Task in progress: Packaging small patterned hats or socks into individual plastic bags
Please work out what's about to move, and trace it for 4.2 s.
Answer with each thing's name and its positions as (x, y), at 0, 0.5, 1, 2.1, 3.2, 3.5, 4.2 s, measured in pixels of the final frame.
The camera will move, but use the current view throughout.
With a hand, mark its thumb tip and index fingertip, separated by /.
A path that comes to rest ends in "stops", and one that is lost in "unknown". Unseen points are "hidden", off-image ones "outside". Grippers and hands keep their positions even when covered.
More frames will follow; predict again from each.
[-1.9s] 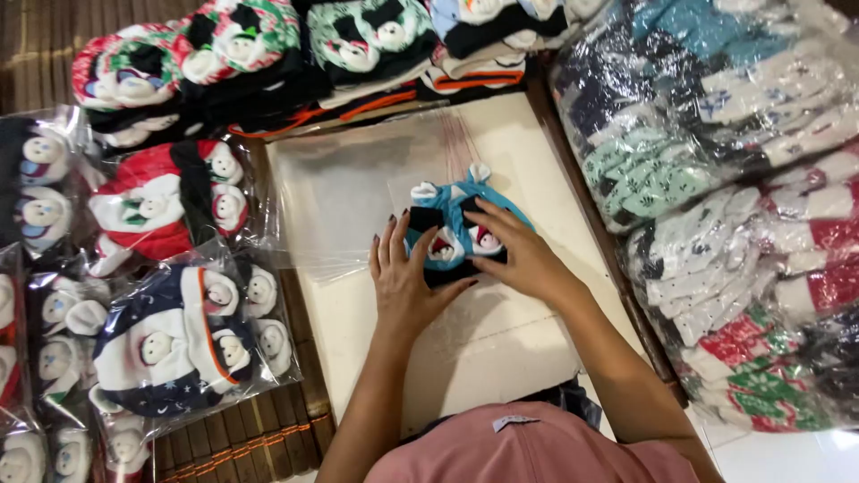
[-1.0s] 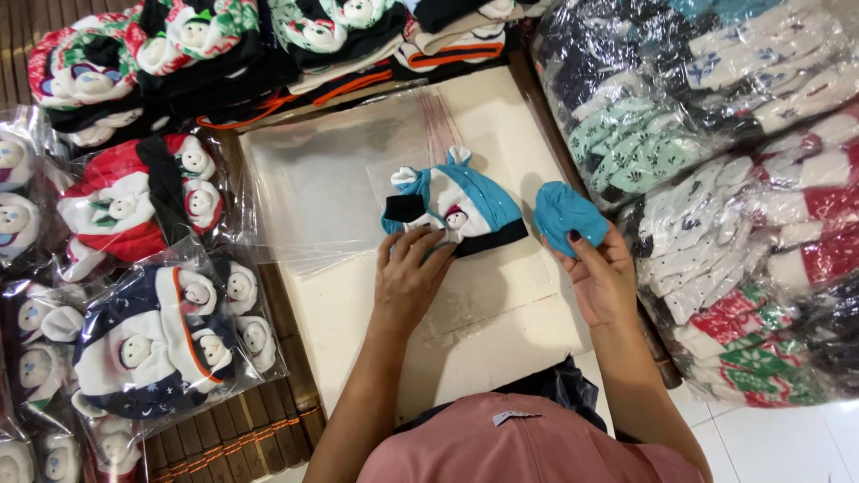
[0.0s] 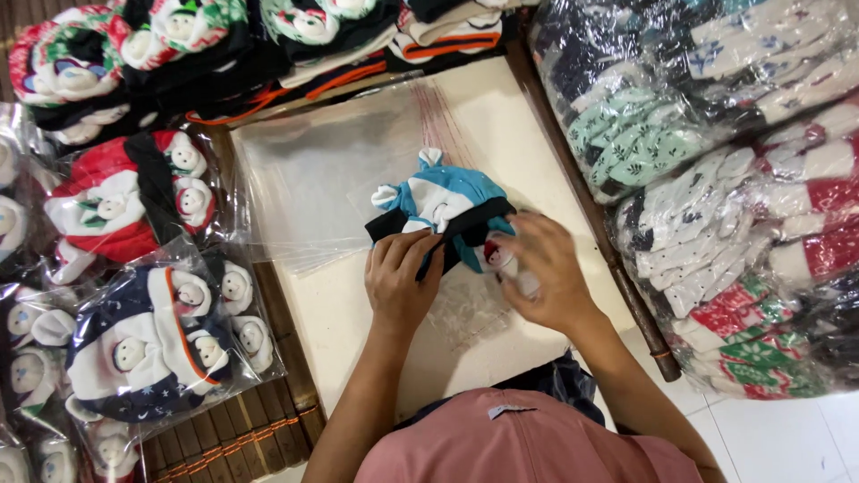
teal and white baby hat with ears: (447, 205) (460, 206) (463, 207) (461, 206) (465, 209) (467, 210) (470, 205)
left hand: (441, 243)/(441, 234) (453, 251)/(453, 244) (453, 254)/(455, 245) (457, 253)/(457, 244) (456, 254)/(458, 244) (456, 255)/(458, 245) (434, 270)/(411, 240)
right hand: (499, 275)/(494, 239) (498, 240)/(506, 232) (506, 224)/(516, 223) (482, 285)/(476, 254) (518, 234)/(527, 240) (516, 237)/(526, 241) (429, 241)/(415, 221)

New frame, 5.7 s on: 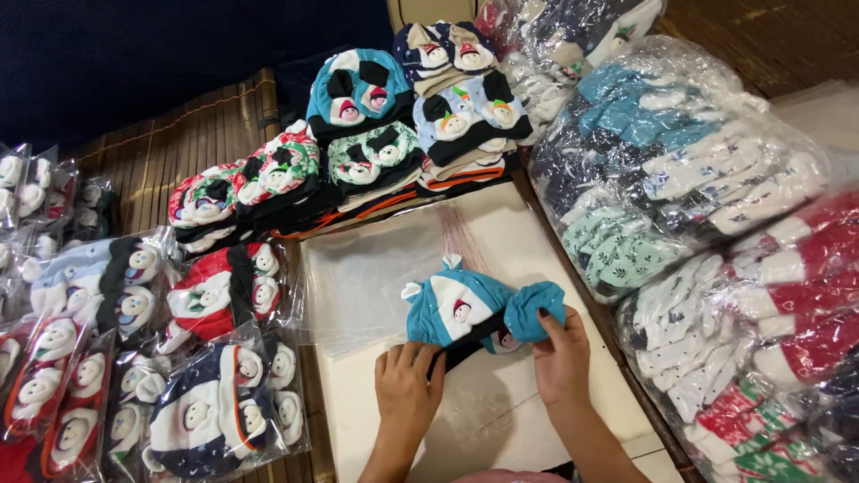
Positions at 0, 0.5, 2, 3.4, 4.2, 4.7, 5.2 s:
teal baby bootie with snowman face: (503, 339) hidden (505, 342) (497, 350) (494, 350) (492, 359) (486, 364)
teal baby bootie with snowman face: (534, 311) (502, 325) (461, 371) (445, 368) (438, 368) (439, 374) (438, 375)
left hand: (442, 356)/(436, 347) (429, 346)/(426, 343) (437, 370)/(436, 352) (421, 372)/(427, 358) (413, 352)/(395, 351) (420, 358)/(393, 332) (426, 346)/(407, 335)
right hand: (545, 318)/(548, 308) (494, 352)/(506, 343) (492, 380)/(481, 358) (514, 341)/(519, 321) (495, 319)/(518, 310) (488, 325)/(508, 301) (487, 335)/(503, 307)

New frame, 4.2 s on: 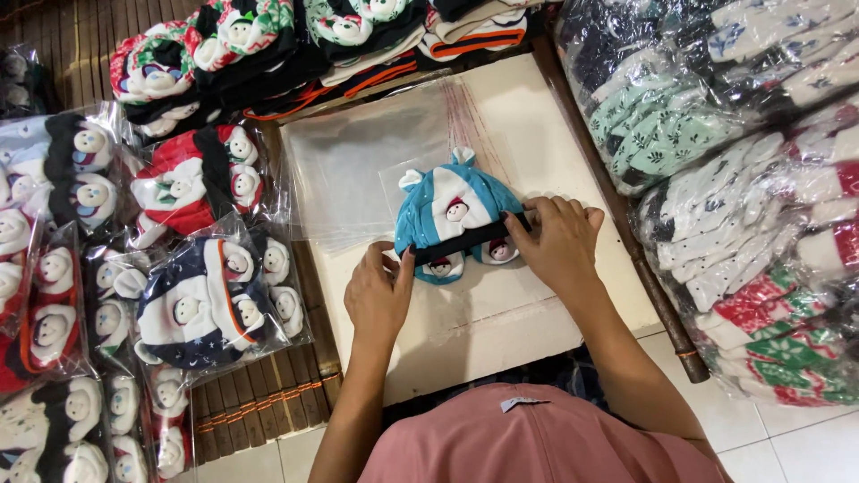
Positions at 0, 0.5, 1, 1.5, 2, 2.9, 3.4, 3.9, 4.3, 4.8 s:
teal and white baby hat with ears: (456, 211) (455, 215) (452, 218) (452, 218) (468, 201) (529, 204) (526, 202) (557, 207) (523, 269) (547, 251)
teal baby bootie with snowman face: (498, 250) (495, 258) (489, 263) (485, 264) hidden hidden hidden hidden hidden hidden
clear plastic bag: (458, 247) (458, 247) (458, 247) (458, 247) (458, 247) (416, 180) (411, 181) (420, 185) (408, 184) (410, 185)
left hand: (412, 251)/(393, 251) (420, 257)/(391, 230) (426, 245)/(405, 234) (437, 253)/(396, 211) (485, 255)/(449, 199) (459, 206)/(464, 174) (468, 209)/(459, 183) (455, 204)/(455, 189) (453, 200)/(458, 191) (451, 220)/(457, 211)
right hand: (502, 216)/(526, 208) (492, 223)/(515, 199) (492, 233)/(510, 204) (491, 233)/(487, 206) (481, 285)/(484, 230) (551, 233)/(557, 228) (552, 230)/(558, 225) (582, 238)/(588, 236) (573, 291)/(567, 268) (592, 273)/(591, 257)

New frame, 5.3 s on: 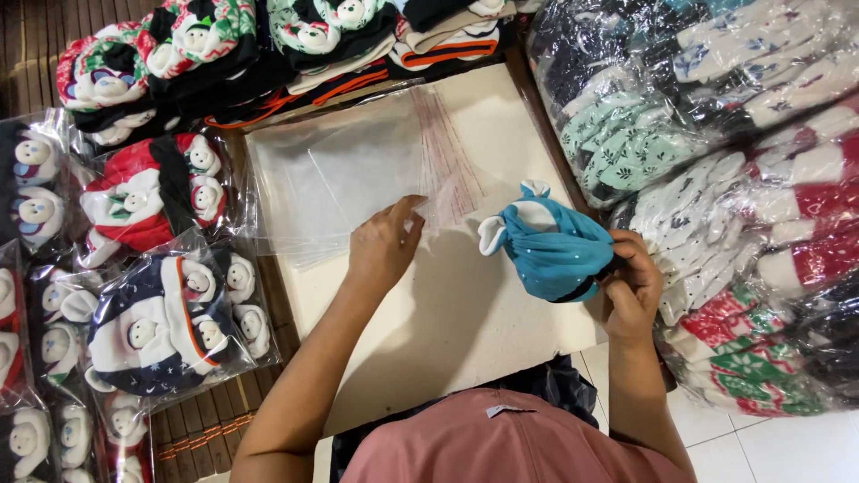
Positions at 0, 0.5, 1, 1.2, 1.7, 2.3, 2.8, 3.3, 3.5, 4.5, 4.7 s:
teal and white baby hat with ears: (556, 248) (462, 310) (479, 272) (501, 250) (487, 247) (480, 215) (466, 213) (464, 220) (463, 221) stops
clear plastic bag: (383, 195) (417, 230) (436, 227) (447, 213) (452, 193) (447, 167) (429, 173) (443, 185) (443, 191) (439, 174) (444, 179)
left hand: (420, 223)/(422, 201) (449, 264)/(435, 186) (412, 269)/(448, 225) (422, 264)/(450, 233) (433, 248)/(448, 218) (486, 268)/(499, 230) (489, 276)/(502, 242) (427, 269)/(428, 235) (419, 267)/(437, 246) (435, 277)/(417, 235) (422, 281)/(404, 248)
right hand: (602, 284)/(606, 263) (520, 318)/(508, 297) (524, 290)/(513, 271) (543, 272)/(540, 254) (523, 279)/(517, 262) (523, 264)/(521, 254) (499, 268)/(507, 265) (510, 272)/(537, 230) (511, 258)/(527, 221) (503, 242)/(516, 234) (495, 246)/(521, 247)

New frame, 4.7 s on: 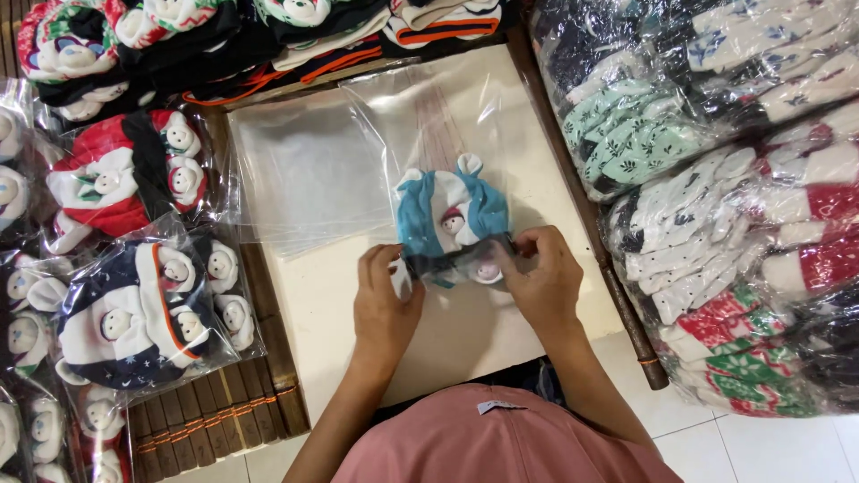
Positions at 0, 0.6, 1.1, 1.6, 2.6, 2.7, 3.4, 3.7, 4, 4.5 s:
teal and white baby hat with ears: (452, 215) (450, 213) (452, 209) (452, 206) (460, 212) (461, 213) (472, 240) (472, 269) stops
teal baby bootie with snowman face: (486, 270) hidden hidden hidden (495, 266) (498, 265) (506, 284) (509, 312) (511, 308) (513, 315)
teal baby bootie with snowman face: (442, 275) (428, 282) (434, 268) (434, 266) (447, 270) (447, 272) (456, 293) (458, 326) (458, 325) (466, 328)
clear plastic bag: (440, 172) (445, 196) (445, 185) (444, 179) (450, 182) (450, 182) (460, 211) (459, 241) (458, 247) (457, 256)
left hand: (415, 278)/(397, 244) (417, 282)/(397, 243) (418, 293)/(397, 254) (424, 294)/(403, 260) (414, 281)/(408, 260) (418, 287)/(407, 256) (421, 300)/(420, 277) (436, 351)/(412, 311) (443, 338)/(426, 306) (451, 346)/(455, 314)
right hand: (492, 242)/(519, 244) (435, 280)/(436, 249) (435, 269)/(441, 237) (436, 268)/(442, 237) (471, 277)/(491, 215) (495, 281)/(521, 204) (523, 303)/(536, 255) (521, 330)/(546, 279) (525, 324)/(540, 280) (519, 326)/(528, 289)

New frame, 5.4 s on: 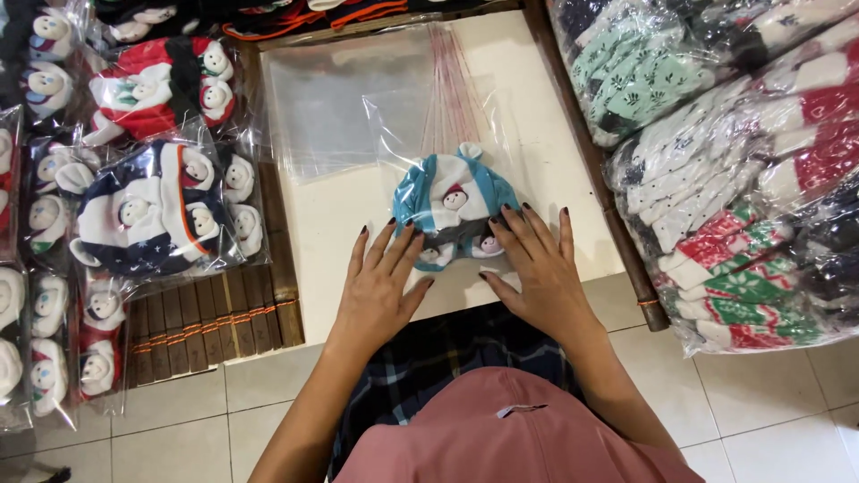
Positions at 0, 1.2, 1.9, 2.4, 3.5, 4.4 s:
teal and white baby hat with ears: (455, 200) (444, 185) (439, 175) (432, 81) (419, 143) (419, 143)
teal baby bootie with snowman face: (489, 246) (476, 227) (469, 219) hidden (443, 192) (443, 192)
teal baby bootie with snowman face: (435, 254) (414, 233) (409, 221) hidden (383, 184) (383, 184)
clear plastic bag: (447, 178) (436, 168) (434, 166) (431, 88) (425, 173) (425, 173)
left hand: (433, 278)/(424, 233) (394, 243)/(385, 224) (384, 234)/(377, 208) (330, 83)/(335, 57) (347, 224)/(350, 195) (408, 243)/(400, 240)
right hand: (485, 272)/(488, 222) (499, 230)/(504, 202) (503, 228)/(502, 202) (527, 64)/(520, 53) (509, 208)/(510, 163) (465, 258)/(471, 222)

